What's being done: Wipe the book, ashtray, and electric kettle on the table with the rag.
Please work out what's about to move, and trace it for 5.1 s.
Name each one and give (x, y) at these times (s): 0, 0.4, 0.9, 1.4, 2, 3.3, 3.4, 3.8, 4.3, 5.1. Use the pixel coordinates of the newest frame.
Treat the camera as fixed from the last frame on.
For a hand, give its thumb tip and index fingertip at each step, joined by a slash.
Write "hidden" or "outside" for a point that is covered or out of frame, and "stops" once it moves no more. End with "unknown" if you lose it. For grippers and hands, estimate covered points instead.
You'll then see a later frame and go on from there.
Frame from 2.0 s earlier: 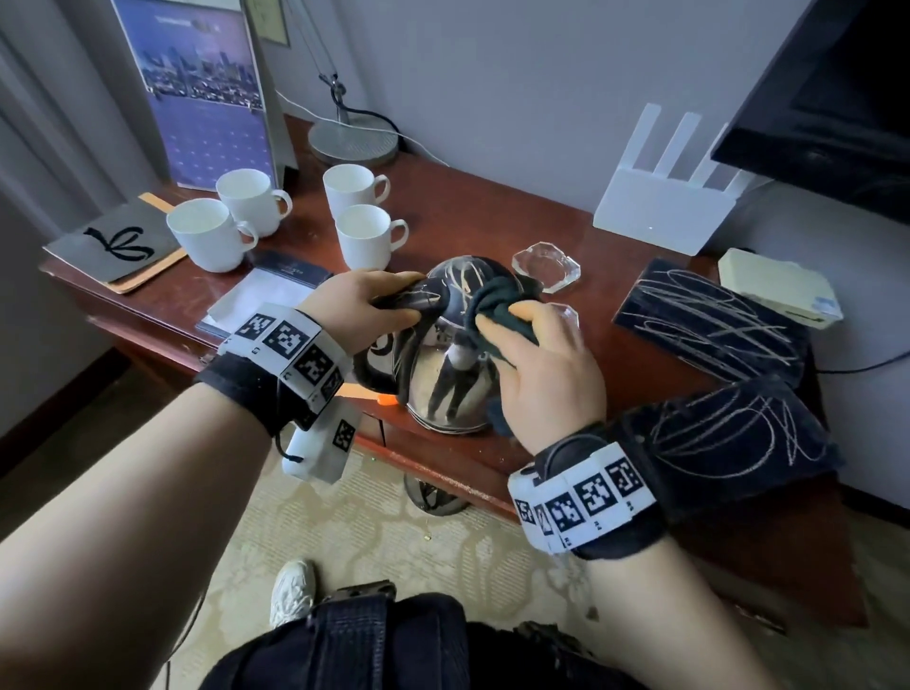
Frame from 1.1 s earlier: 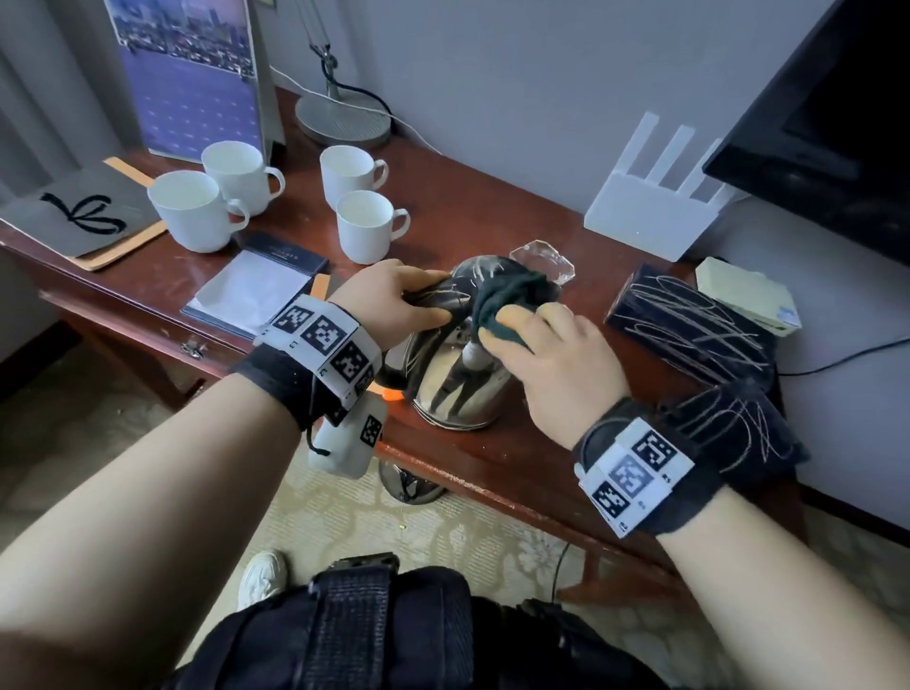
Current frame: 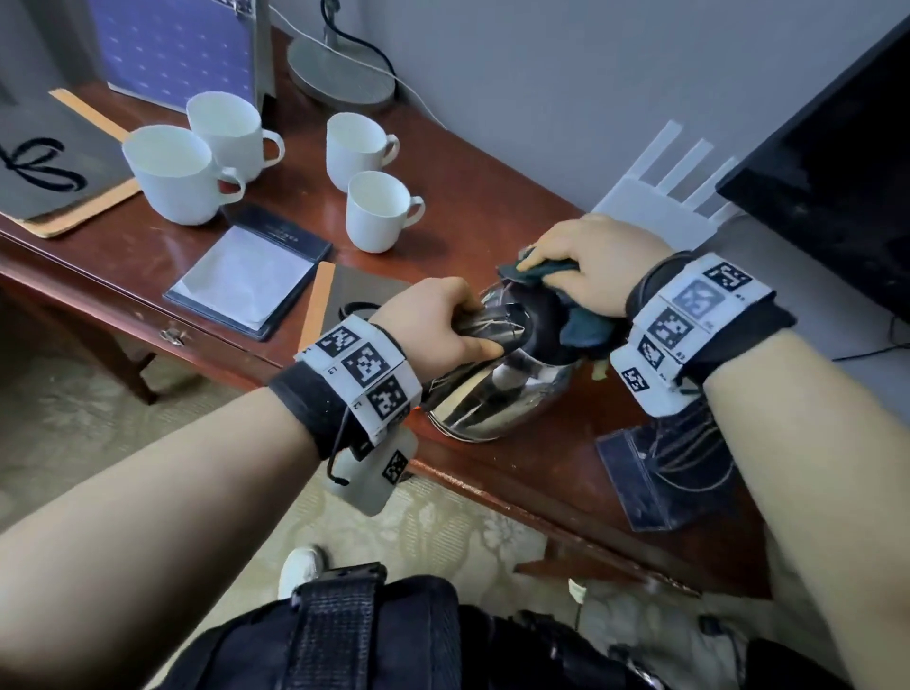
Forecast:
stainless steel electric kettle: (500, 367) (499, 362) (510, 366) (521, 373) (506, 385) (530, 371) (528, 372) (531, 374) (512, 374) (479, 352)
dark green rag: (566, 302) (549, 304) (559, 295) (548, 279) (535, 319) (584, 267) (563, 291) (611, 321) (587, 342) (532, 367)
left hand: (501, 344)/(477, 312) (504, 343)/(478, 312) (500, 341)/(478, 314) (498, 342)/(483, 317) (493, 340)/(471, 316) (497, 338)/(485, 313) (497, 339)/(481, 315) (497, 340)/(488, 323) (499, 338)/(475, 313) (448, 370)/(452, 352)
right hand: (543, 273)/(514, 267) (529, 276)/(498, 274) (546, 262)/(514, 262) (564, 249)/(545, 232) (552, 328)/(509, 297) (607, 255)/(573, 233) (585, 279)/(546, 263) (624, 300)/(594, 276) (601, 336)/(584, 309) (557, 374)/(536, 335)

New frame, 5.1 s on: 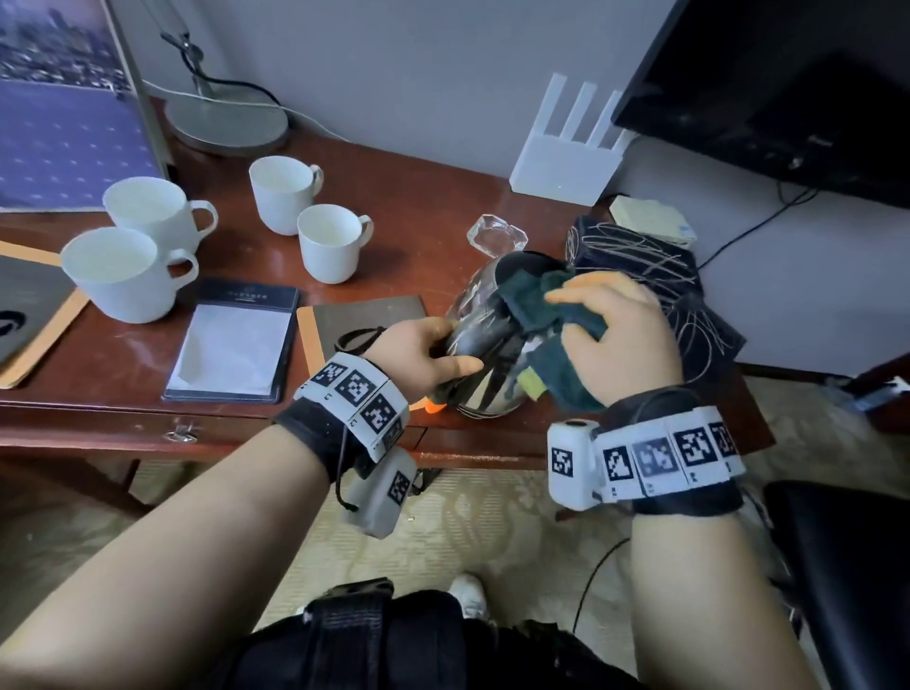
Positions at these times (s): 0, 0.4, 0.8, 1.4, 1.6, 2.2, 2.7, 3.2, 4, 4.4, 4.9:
stainless steel electric kettle: (496, 333) (495, 325) (494, 325) (492, 316) (488, 311) (485, 305) (496, 310) (491, 308) (521, 286) (532, 284) (529, 288)
dark green rag: (550, 327) (518, 361) (523, 329) (531, 319) (515, 339) (493, 346) (509, 372) (533, 324) (563, 250) (574, 246) (564, 246)
left hand: (479, 358)/(471, 342) (477, 355)/(467, 341) (484, 358)/(485, 341) (504, 373)/(511, 346) (501, 370)/(491, 372) (485, 392)/(478, 391) (489, 398)/(483, 391) (476, 399)/(481, 390) (527, 317)/(536, 284) (543, 309)/(554, 278) (553, 308)/(536, 272)
right hand: (574, 325)/(543, 299) (535, 355)/(506, 331) (532, 339)/(524, 286) (530, 314)/(514, 279) (520, 354)/(498, 321) (525, 374)/(499, 375) (534, 403)/(498, 385) (543, 324)/(526, 293) (552, 201)/(546, 196) (575, 236)/(556, 234) (574, 231)/(545, 230)

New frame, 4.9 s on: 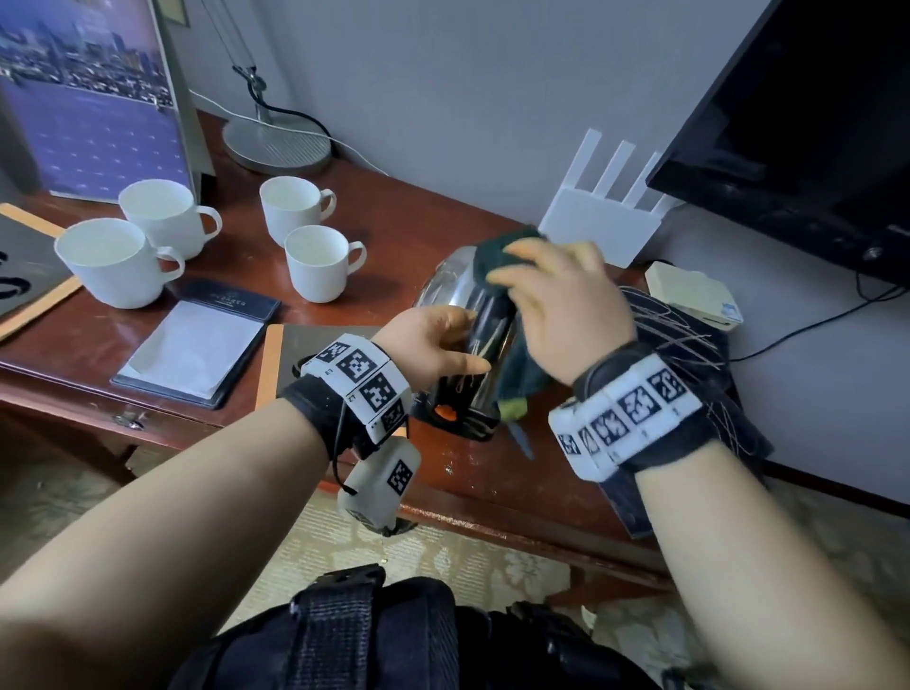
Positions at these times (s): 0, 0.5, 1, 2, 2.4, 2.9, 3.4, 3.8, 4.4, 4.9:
stainless steel electric kettle: (472, 339) (488, 344) (443, 324) (416, 312) (433, 317) (420, 322) (392, 325) (402, 348) (407, 356) (415, 342)
dark green rag: (509, 299) (602, 322) (499, 295) (461, 337) (479, 317) (487, 347) (431, 324) (455, 275) (439, 312) (455, 320)
left hand: (490, 366)/(488, 323) (492, 379)/(492, 332) (453, 293)/(468, 322) (436, 281)/(446, 298) (434, 279)/(446, 296) (416, 285)/(428, 293) (357, 295)/(354, 265) (378, 322)/(379, 275) (387, 336)/(387, 275) (391, 314)/(398, 264)
right hand: (520, 284)/(492, 278) (575, 264)/(595, 272) (496, 310)/(497, 263) (459, 368)/(444, 358) (499, 328)/(473, 317) (489, 339)/(492, 300) (430, 374)/(432, 331) (449, 283)/(445, 248) (449, 332)/(425, 315) (471, 337)/(443, 305)

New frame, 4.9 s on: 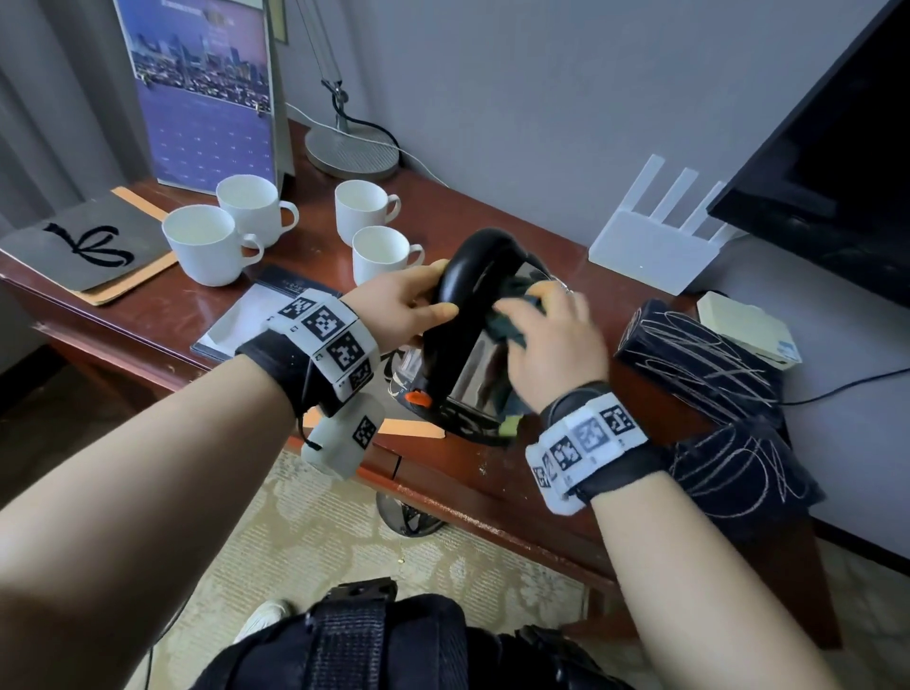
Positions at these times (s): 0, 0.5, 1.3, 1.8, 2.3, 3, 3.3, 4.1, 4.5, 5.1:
stainless steel electric kettle: (469, 339) (472, 332) (457, 346) (428, 350) (420, 360) (421, 359) (426, 359) (402, 355) (383, 362) (368, 361)
dark green rag: (509, 322) (519, 347) (556, 363) (526, 366) (454, 350) (440, 381) (418, 366) (372, 357) (470, 331) (432, 351)
left hand: (451, 309)/(461, 264) (475, 306)/(458, 223) (447, 280)/(476, 225) (412, 295)/(423, 255) (417, 315)/(423, 268) (398, 305)/(398, 259) (398, 306)/(395, 260) (340, 313)/(343, 266) (321, 328)/(326, 285) (321, 336)/(325, 278)
right hand: (523, 340)/(498, 306) (497, 324)/(485, 298) (518, 355)/(528, 333) (532, 324)/(538, 302) (441, 341)/(444, 313) (440, 370)/(423, 333) (406, 370)/(393, 336) (350, 368)/(331, 336) (493, 283)/(488, 255) (442, 301)/(427, 274)

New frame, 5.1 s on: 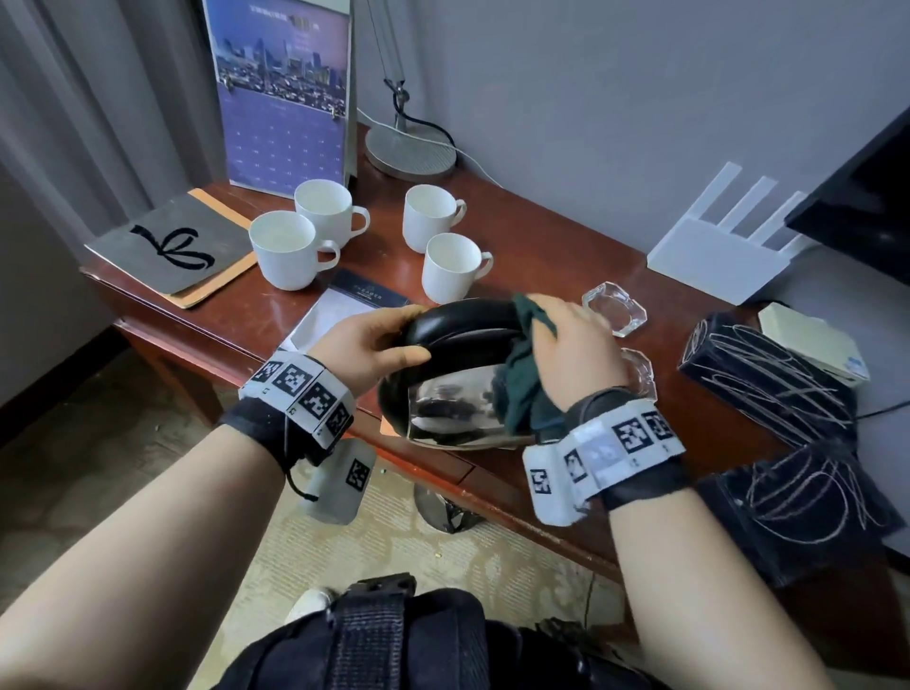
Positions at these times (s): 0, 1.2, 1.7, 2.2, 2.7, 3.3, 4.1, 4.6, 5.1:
stainless steel electric kettle: (466, 378) (490, 372) (497, 374) (493, 369) (492, 376) (485, 366) (498, 375) (489, 382) (500, 388)
dark green rag: (528, 370) (540, 382) (636, 366) (589, 424) (572, 418) (562, 416) (563, 392) (482, 291) (462, 303)
left hand: (420, 353)/(427, 296) (520, 415)/(496, 322) (516, 427)/(491, 312) (516, 418)/(491, 305) (467, 404)/(462, 361) (463, 399)/(407, 333) (456, 346)/(414, 312) (476, 414)/(452, 320) (476, 420)/(457, 323)
right hand: (542, 321)/(523, 292) (534, 394)/(544, 356) (643, 367)/(640, 331) (598, 422)/(577, 411) (559, 396)/(585, 372) (549, 394)/(562, 358) (558, 350)/(562, 357) (473, 273)/(459, 243) (448, 289)/(431, 301)

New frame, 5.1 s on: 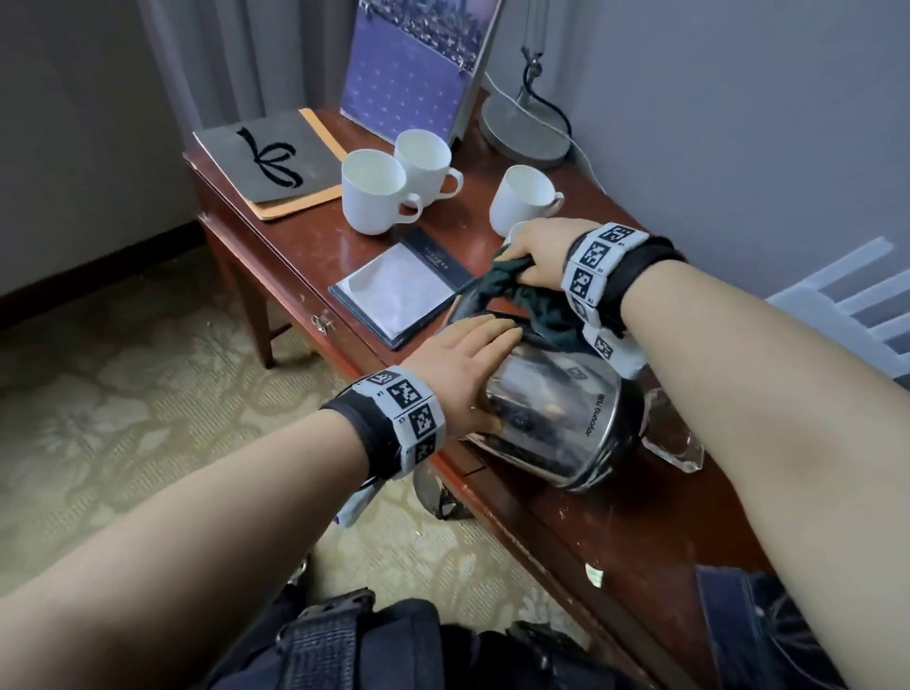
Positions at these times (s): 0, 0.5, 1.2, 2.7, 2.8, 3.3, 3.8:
stainless steel electric kettle: (540, 398) (549, 381) (552, 380) (554, 359) (555, 361) (559, 361) (540, 352)
dark green rag: (529, 299) (715, 361) (681, 420) (609, 425) (601, 466) (607, 431) (594, 463)
left hand: (505, 422)/(519, 317) (534, 425)/(553, 323) (541, 407)/(551, 312) (557, 395)/(576, 301) (556, 396)/(576, 301) (559, 397)/(579, 302) (503, 380)/(476, 291)
right hand: (520, 279)/(498, 286) (730, 330)/(740, 307) (689, 397)/(689, 376) (606, 437)/(601, 423) (610, 462)/(598, 447) (608, 443)/(604, 427) (586, 432)/(606, 395)

